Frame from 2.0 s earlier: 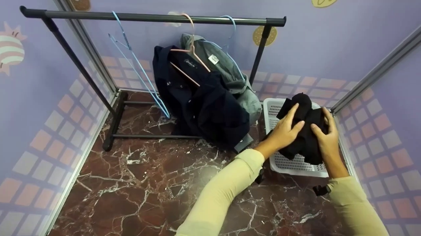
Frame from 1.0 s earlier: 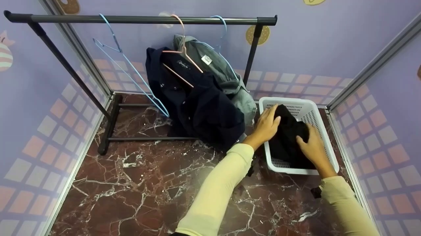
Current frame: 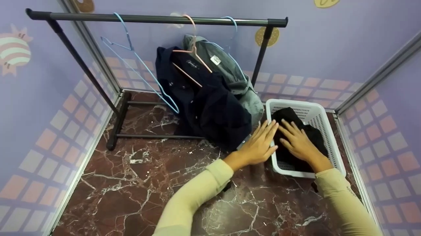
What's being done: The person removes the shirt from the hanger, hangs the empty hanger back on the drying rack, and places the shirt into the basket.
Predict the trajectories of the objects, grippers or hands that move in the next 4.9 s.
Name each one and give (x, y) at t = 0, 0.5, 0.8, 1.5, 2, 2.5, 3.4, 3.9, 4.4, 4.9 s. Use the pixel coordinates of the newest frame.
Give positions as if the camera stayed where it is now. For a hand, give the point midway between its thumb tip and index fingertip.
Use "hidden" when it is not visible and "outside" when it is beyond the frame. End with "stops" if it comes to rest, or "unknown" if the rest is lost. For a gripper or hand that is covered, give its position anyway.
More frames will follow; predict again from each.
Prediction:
black shirt: (301, 132) (294, 142) stops
left hand: (274, 132) (260, 145) (253, 143) (212, 119) (189, 100) (175, 79) (170, 70) (166, 63) (163, 52) (157, 48)
right hand: (277, 129) (275, 141) (275, 143) (274, 119) (258, 109) (231, 86) (212, 81) (213, 80) (215, 80) (223, 88)

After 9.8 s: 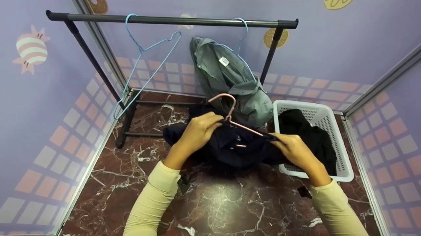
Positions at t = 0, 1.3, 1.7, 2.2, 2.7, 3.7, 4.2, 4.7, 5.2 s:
navy blue shirt: (225, 143) (218, 145) (219, 146) (221, 148) (222, 149) (220, 146) (216, 151) (212, 149) (212, 149)
pink hanger: (226, 128) (216, 123) (221, 123) (227, 124) (234, 124) (284, 118) (275, 116) (265, 119) (267, 118)
left hand: (221, 119) (207, 111) (215, 114) (222, 114) (221, 114) (203, 109) (229, 132) (241, 153) (231, 147)
right hand: (267, 136) (258, 147) (264, 136) (255, 136) (263, 135) (304, 137) (296, 136) (288, 136) (289, 136)

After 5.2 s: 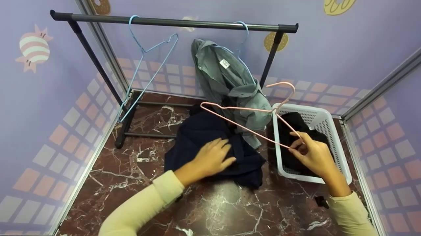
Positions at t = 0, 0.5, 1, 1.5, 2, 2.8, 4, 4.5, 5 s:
pink hanger: (266, 120) (268, 119) (263, 120) (257, 119) (249, 107) (218, 62) (187, 66) (182, 66) (182, 66)
left hand: (231, 148) (200, 99) (172, 35) (168, 21) (168, 22) (168, 23) (169, 23) (168, 20) (167, 17)
right hand: (288, 139) (289, 138) (285, 139) (283, 137) (279, 126) (262, 79) (220, 94) (216, 110) (228, 119)

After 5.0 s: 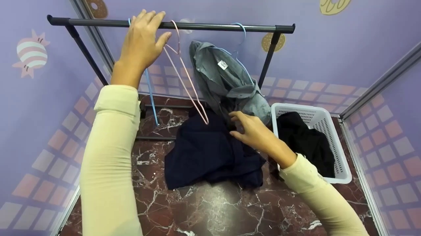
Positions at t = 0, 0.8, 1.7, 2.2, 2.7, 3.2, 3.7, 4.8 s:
navy blue shirt: (210, 151) (210, 151) (210, 151) (210, 151) (210, 151) (214, 153) (215, 155) (217, 158)
left hand: (164, 20) (197, 58) (228, 122) (226, 136) (215, 125) (207, 132) (202, 141) (208, 142)
right hand: (227, 121) (229, 144) (229, 158) (230, 158) (232, 159) (235, 157) (243, 153) (239, 142)

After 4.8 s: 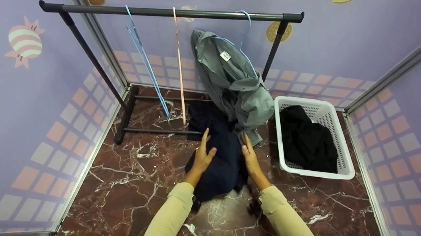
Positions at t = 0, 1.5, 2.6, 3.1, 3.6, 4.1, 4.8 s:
navy blue shirt: (219, 153) (247, 158) (320, 151) (334, 130) (310, 139) (308, 135) (308, 135)
left hand: (209, 136) (246, 134) (331, 125) (350, 108) (319, 120) (299, 126) (254, 138)
right hand: (241, 136) (258, 134) (344, 128) (360, 111) (331, 119) (320, 135) (289, 151)

